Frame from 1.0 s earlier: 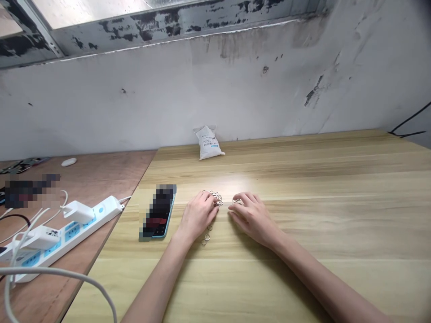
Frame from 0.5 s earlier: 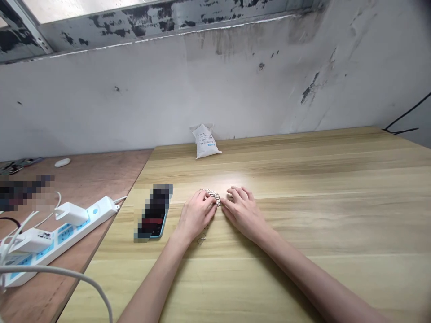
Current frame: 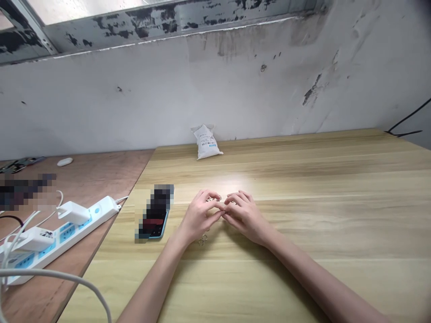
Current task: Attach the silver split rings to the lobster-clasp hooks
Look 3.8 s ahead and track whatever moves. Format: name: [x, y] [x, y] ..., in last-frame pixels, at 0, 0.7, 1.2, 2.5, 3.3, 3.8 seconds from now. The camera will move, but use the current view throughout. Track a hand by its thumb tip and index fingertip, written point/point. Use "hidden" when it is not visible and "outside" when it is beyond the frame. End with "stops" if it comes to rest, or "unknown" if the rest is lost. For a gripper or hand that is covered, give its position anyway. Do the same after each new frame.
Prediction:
silver split ring: [222, 206] [223, 210] [221, 209] [223, 208] [220, 263] [217, 313]
silver lobster-clasp hook: [223, 206] [225, 210] [223, 209] [226, 208] [218, 219] [233, 209]
left hand: [222, 211]/[225, 211] [222, 211]/[227, 212] [220, 210]/[222, 212] [219, 207]/[223, 209] [213, 212]/[216, 215] [208, 211]/[210, 214]
right hand: [224, 213]/[223, 213] [230, 209]/[229, 215] [226, 209]/[228, 214] [233, 208]/[229, 211] [225, 219]/[220, 222] [239, 210]/[233, 213]

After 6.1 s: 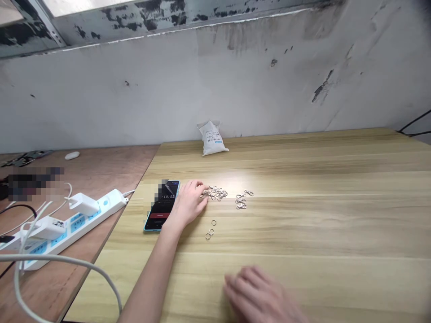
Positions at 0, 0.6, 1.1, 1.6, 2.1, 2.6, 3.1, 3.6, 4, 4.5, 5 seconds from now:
silver split ring: hidden hidden [220, 191] [231, 196] [236, 206] [236, 208] [232, 205] [229, 202] [227, 197] [230, 203] [225, 204]
silver lobster-clasp hook: hidden hidden [225, 193] [233, 196] [238, 207] [238, 209] [234, 204] [231, 205] [228, 202] [233, 204] [229, 203]
left hand: [206, 197]/[210, 189] [208, 192]/[209, 194] [221, 188]/[222, 194] [230, 194]/[231, 196] [230, 204]/[237, 206] [231, 206]/[237, 209] [228, 204]/[232, 207] [226, 199]/[231, 201] [223, 198]/[227, 200] [225, 201]/[230, 202] [220, 203]/[224, 205]
right hand: [228, 320]/[216, 306] [230, 249]/[220, 242] [232, 208]/[226, 197] [234, 194]/[239, 210] [236, 207]/[247, 216] [239, 208]/[247, 215] [236, 201]/[241, 213] [233, 206]/[231, 195] [237, 200]/[234, 205] [234, 204]/[236, 211] [233, 206]/[229, 212]

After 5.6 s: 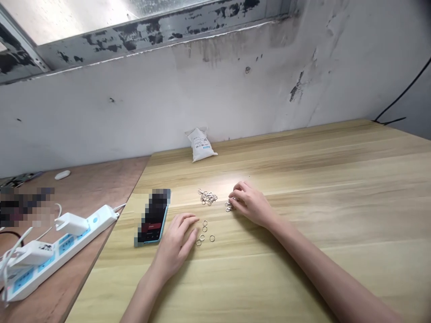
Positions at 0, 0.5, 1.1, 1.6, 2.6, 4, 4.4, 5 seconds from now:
left hand: [196, 231]/[201, 222] [220, 221]/[211, 195] [200, 199]/[203, 199] [201, 197]/[204, 199] [212, 207]/[216, 208] [216, 210]/[221, 211] [211, 203]/[214, 206] [211, 204]/[216, 206]
right hand: [232, 199]/[231, 201] [232, 199]/[231, 201] [227, 205]/[222, 197] [229, 202]/[224, 197] [220, 207]/[218, 213] [222, 205]/[228, 218] [220, 208]/[218, 212] [219, 211]/[214, 209]

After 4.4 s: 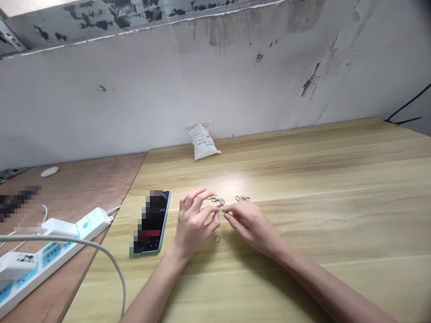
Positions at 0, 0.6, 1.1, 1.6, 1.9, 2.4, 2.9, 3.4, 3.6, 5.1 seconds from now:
silver split ring: [220, 209] [221, 213] [220, 211] [205, 226] hidden hidden hidden hidden hidden hidden
silver lobster-clasp hook: [224, 211] [224, 214] [222, 211] [243, 199] hidden hidden hidden hidden hidden hidden
silver split ring: hidden hidden hidden hidden hidden [219, 208] [225, 220] [217, 209] [216, 208] [205, 224]
silver lobster-clasp hook: hidden hidden hidden hidden hidden [221, 205] [229, 221] [222, 225] [224, 221] [238, 204]
left hand: [216, 209]/[220, 212] [218, 210]/[223, 214] [214, 214]/[218, 217] [201, 224]/[202, 230] [211, 211]/[213, 211] [214, 206]/[217, 210] [222, 218]/[226, 223] [213, 209]/[216, 212] [211, 207]/[214, 209] [202, 216]/[205, 219]
right hand: [227, 215]/[224, 218] [225, 218]/[219, 215] [232, 212]/[221, 211] [246, 195]/[241, 195] [247, 201]/[239, 200] [238, 203]/[232, 204] [228, 224]/[220, 223] [225, 223]/[229, 230] [226, 219]/[228, 225] [248, 205]/[240, 206]

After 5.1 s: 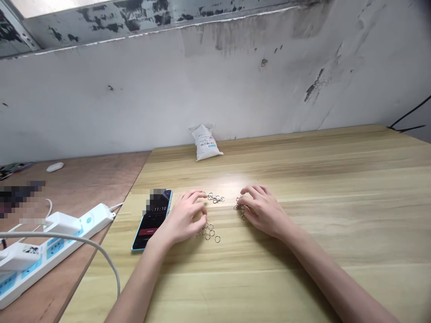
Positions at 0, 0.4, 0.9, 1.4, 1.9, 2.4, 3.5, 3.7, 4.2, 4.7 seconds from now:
silver split ring: hidden hidden hidden [230, 210] [226, 209] [223, 210] [206, 218] [206, 219] [206, 219] hidden
left hand: [203, 216]/[206, 219] [219, 198]/[222, 200] [219, 197]/[221, 202] [229, 210]/[233, 213] [223, 209]/[226, 214] [219, 209]/[222, 212] [204, 211]/[205, 216] [204, 199]/[207, 193] [211, 199]/[212, 199] [223, 213]/[225, 214]
right hand: [248, 207]/[240, 207] [246, 207]/[239, 207] [246, 207]/[238, 209] [232, 213]/[228, 216] [236, 206]/[233, 210] [233, 208]/[226, 211] [246, 210]/[241, 210] [244, 209]/[239, 210] [240, 209]/[236, 213] [230, 217]/[221, 209]

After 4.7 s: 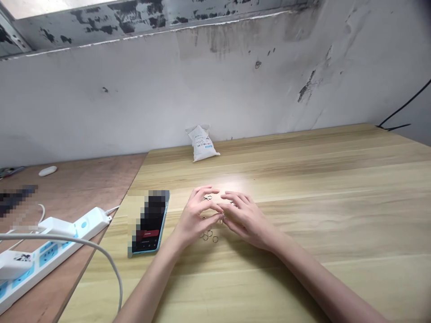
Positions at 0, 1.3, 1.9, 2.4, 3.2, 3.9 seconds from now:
silver split ring: [222, 214] [223, 204] [219, 203] [219, 208] [221, 209] [222, 213]
silver lobster-clasp hook: [223, 215] [225, 203] [220, 204] [222, 211] [224, 206] [224, 213]
right hand: [228, 217]/[219, 209] [230, 204]/[226, 205] [230, 207]/[219, 201] [225, 208]/[226, 212] [231, 209]/[226, 204] [227, 213]/[223, 210]

